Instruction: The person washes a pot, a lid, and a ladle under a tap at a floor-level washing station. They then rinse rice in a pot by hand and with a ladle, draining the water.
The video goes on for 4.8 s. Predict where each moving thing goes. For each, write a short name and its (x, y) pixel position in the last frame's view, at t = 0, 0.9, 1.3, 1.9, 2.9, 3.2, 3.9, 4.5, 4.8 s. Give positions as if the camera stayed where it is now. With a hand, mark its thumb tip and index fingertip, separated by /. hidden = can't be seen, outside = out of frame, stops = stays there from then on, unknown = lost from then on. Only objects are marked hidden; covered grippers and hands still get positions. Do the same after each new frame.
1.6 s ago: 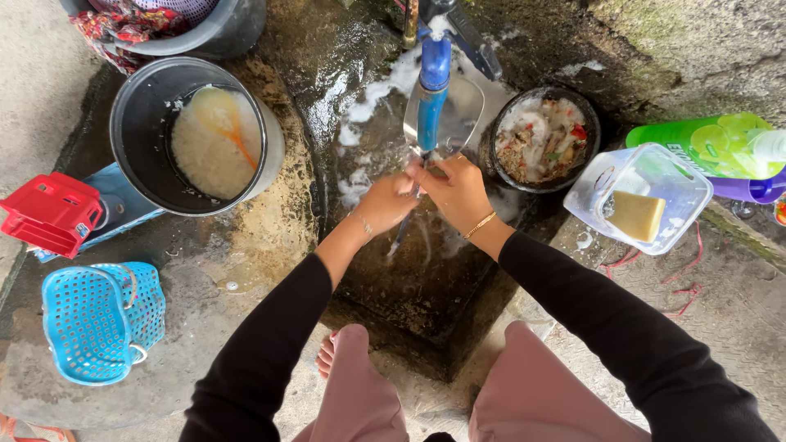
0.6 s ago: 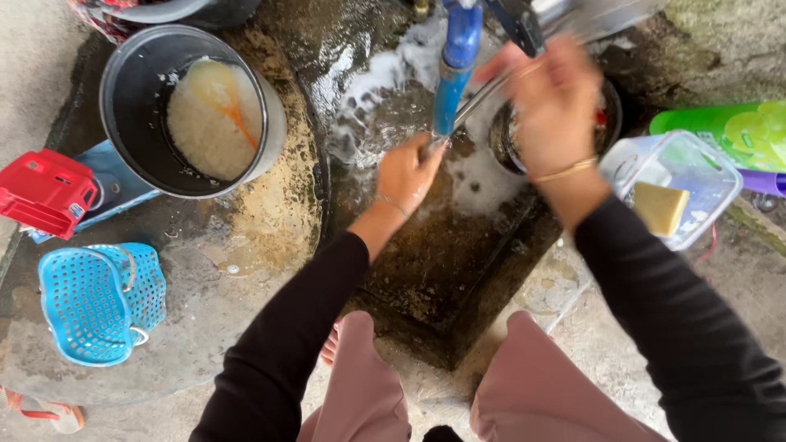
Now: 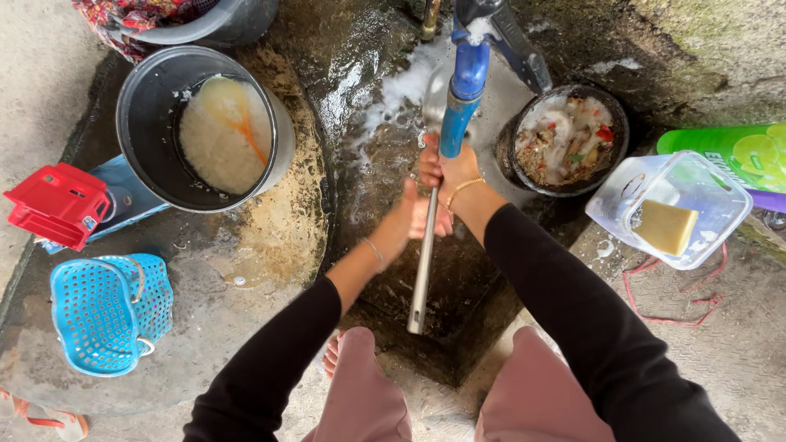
long-handled steel spatula: (434, 194) (460, 228) (432, 175) (594, 61) outside outside hidden hidden hidden
black tap lever: (513, 47) (513, 47) (513, 47) (513, 47) (513, 47) (513, 47) (513, 47) (513, 47) (539, 53)
left hand: (406, 175)/(437, 215) (466, 152)/(443, 137) (408, 146)/(435, 168) (472, 139)/(453, 146) (636, 247)/(649, 238) (549, 209)/(553, 199) (459, 151)/(453, 146) (488, 162)/(474, 136) (489, 157)/(475, 139)
right hand: (438, 132)/(425, 139) (454, 202)/(445, 215) (422, 128)/(423, 156) (537, 111)/(519, 115) outside outside (448, 191)/(438, 174) (586, 82)/outside (564, 68)/(535, 13)

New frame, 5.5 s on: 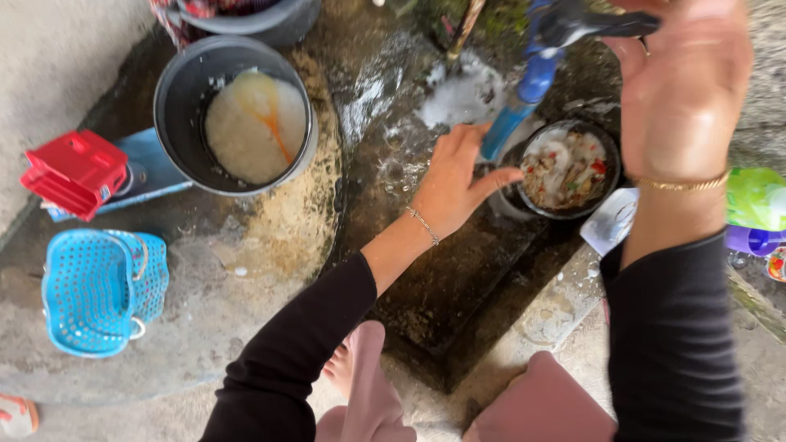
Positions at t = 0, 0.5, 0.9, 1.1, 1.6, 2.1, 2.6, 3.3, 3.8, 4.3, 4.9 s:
rice cooker pot with dark interior: (235, 115) (235, 115) (257, 136) (311, 145) (451, 236) (456, 259) stops
yellow rice spoon with orange handle: (269, 118) (269, 118) (269, 118) (269, 118) (455, 238) (478, 246) (469, 228) (452, 238) (431, 289) (467, 231) (444, 262)
left hand: (511, 170)/(490, 138) (247, 171)/(210, 191) (259, 194)/(244, 180) (291, 210)/(279, 195) (394, 260)/(381, 224) (402, 261)/(402, 223) (400, 240)/(392, 230) stops
right hand: (659, 42)/(642, 25) (466, 224)/(450, 228) (447, 212)/(440, 215) (411, 195)/(409, 186) (447, 255)/(455, 260) (479, 267)/(485, 259) (476, 255)/(473, 233) (460, 263)/(453, 235) (434, 297)/(432, 297) (465, 250)/(473, 234) (454, 292)/(443, 266)

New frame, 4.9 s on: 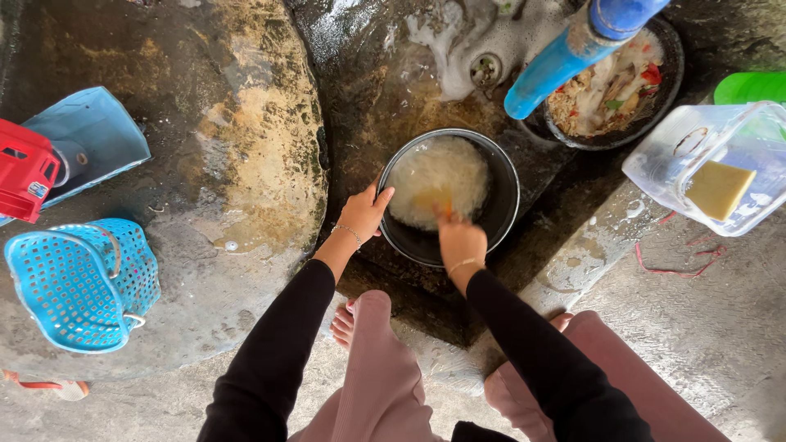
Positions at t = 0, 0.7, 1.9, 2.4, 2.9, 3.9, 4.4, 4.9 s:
rice cooker pot with dark interior: (448, 198) (446, 194) (444, 198) (462, 188) (541, 89) (544, 33) (560, 27) (591, 49)
yellow rice spoon with orange handle: (441, 210) (461, 209) (452, 215) (500, 225) (559, 153) (530, 136) (525, 133) (529, 138)
left hand: (393, 189)/(379, 177) (390, 188)/(378, 174) (387, 191)/(369, 186) (410, 181)/(397, 184) (532, 69)/(512, 75) (660, 16)/(648, 7) (701, 23)/(692, 11) (727, 91)/(729, 82)
right hand: (453, 232)/(439, 204) (462, 221)/(467, 213) (454, 237)/(459, 227) (489, 235)/(500, 229) (555, 161)/(561, 153) (550, 137)/(547, 121) (549, 133)/(543, 120) (541, 137)/(537, 138)

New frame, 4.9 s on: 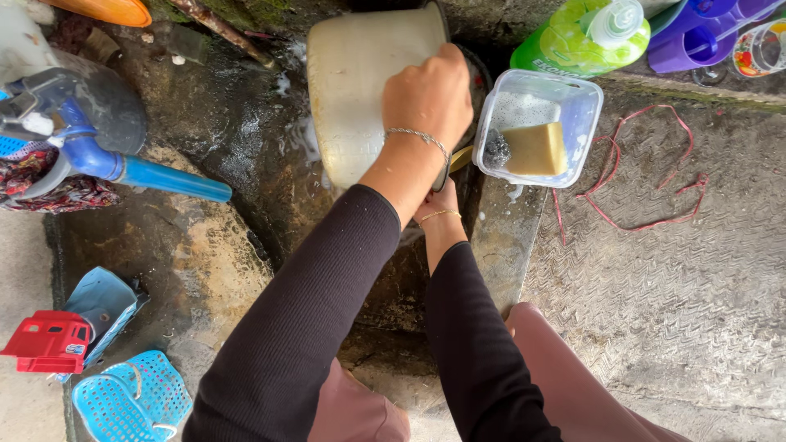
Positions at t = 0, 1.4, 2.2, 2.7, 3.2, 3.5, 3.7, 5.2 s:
rice cooker pot with dark interior: (383, 98) (310, 187) (309, 217) (324, 203) (330, 216) (326, 215) (331, 218) (302, 163)
yellow rice spoon with orange handle: (454, 165) (417, 195) (354, 214) (326, 176) (342, 180) (360, 182) (372, 203) (425, 103)
left hand: (454, 82)/(445, 77) (272, 193)/(257, 192) (252, 212)/(234, 228) (263, 201)/(253, 209) (275, 206)/(250, 224) (282, 199)/(253, 224) (279, 209)/(255, 224) (285, 153)/(262, 126)
right hand: (438, 163)/(432, 167) (414, 195)/(424, 189) (373, 221)/(347, 194) (344, 200)/(315, 173) (357, 190)/(328, 179) (380, 186)/(356, 178) (390, 203)/(362, 192) (434, 134)/(402, 120)

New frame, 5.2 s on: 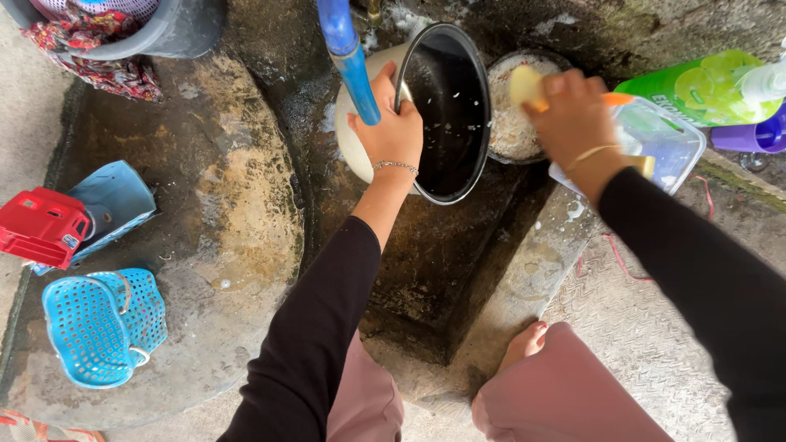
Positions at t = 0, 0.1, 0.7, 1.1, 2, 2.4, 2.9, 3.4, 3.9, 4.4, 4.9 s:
rice cooker pot with dark interior: (418, 114) (415, 116) (394, 130) (406, 219) (402, 236) stops
yellow rice spoon with orange handle: (547, 98) (548, 98) (547, 102) (459, 192) (424, 170) (435, 162) (435, 179) (435, 197) (460, 193) (452, 181) (443, 190)
yellow sponge with steel scourer: (642, 167) (642, 167) (642, 167) (642, 167) (642, 167) (642, 167) (643, 150) (614, 174) (654, 160) (450, 175) (484, 130)
left hand: (404, 100)/(396, 66) (402, 100)/(395, 65) (366, 116)/(365, 99) (354, 221)/(348, 205) (420, 163)/(431, 171) (434, 150)/(447, 166) (437, 171)/(452, 183) (441, 188)/(452, 196) (463, 204)/(470, 196) (459, 209)/(461, 199) (442, 200)/(448, 201)
right hand: (545, 129)/(516, 108) (548, 120)/(519, 102) (549, 128)/(531, 117) (471, 202)/(468, 180) (443, 194)/(445, 178) (591, 154)/(635, 145) (600, 165)/(629, 136) (582, 170)/(586, 149) (622, 163)/(642, 125) (451, 177)/(453, 152) (474, 134)/(467, 130)

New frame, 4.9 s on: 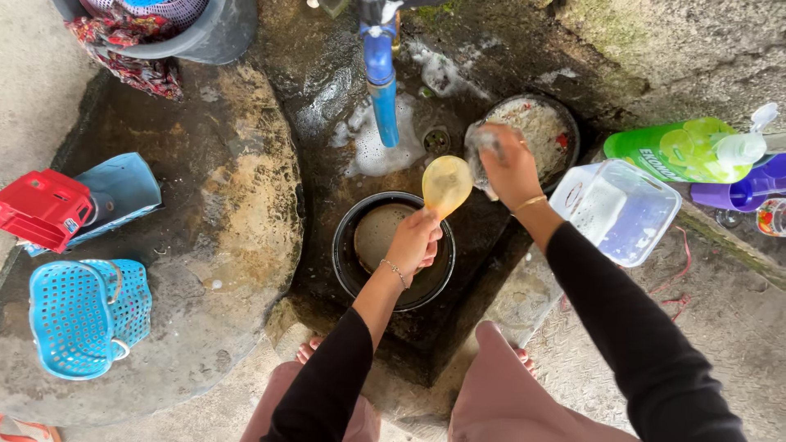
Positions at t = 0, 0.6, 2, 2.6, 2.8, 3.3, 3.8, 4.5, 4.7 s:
rice cooker pot with dark interior: (393, 250) (393, 250) (393, 250) (393, 250) (393, 250) (393, 250) (394, 242) (404, 238) (407, 234)
yellow rice spoon with orange handle: (438, 206) (450, 221) (390, 220) (375, 225) (374, 227) (374, 230) (340, 218) (348, 219) (361, 218)
yellow sponge with steel scourer: (483, 153) (471, 162) (400, 261) (400, 261) (400, 261) (400, 261) (400, 261) (390, 246) (376, 243)
clear plastic soap container: (617, 211) (617, 211) (608, 200) (451, 204) (459, 194) (624, 201) (634, 205) stops
left hand: (436, 216)/(442, 218) (448, 215)/(442, 245) (389, 223)/(394, 217) (378, 232)/(380, 224) (376, 234)/(379, 224) (376, 233)/(378, 229) (339, 224)/(331, 218) (354, 224)/(353, 217) (358, 222)/(361, 211)
right hand: (473, 156)/(466, 152) (452, 158)/(455, 166) (607, 242)/(622, 232) (480, 246)/(500, 221) (477, 227)/(517, 221) (628, 243)/(619, 245) (456, 248)/(456, 247) (386, 269)/(394, 241) (387, 251)/(385, 234)

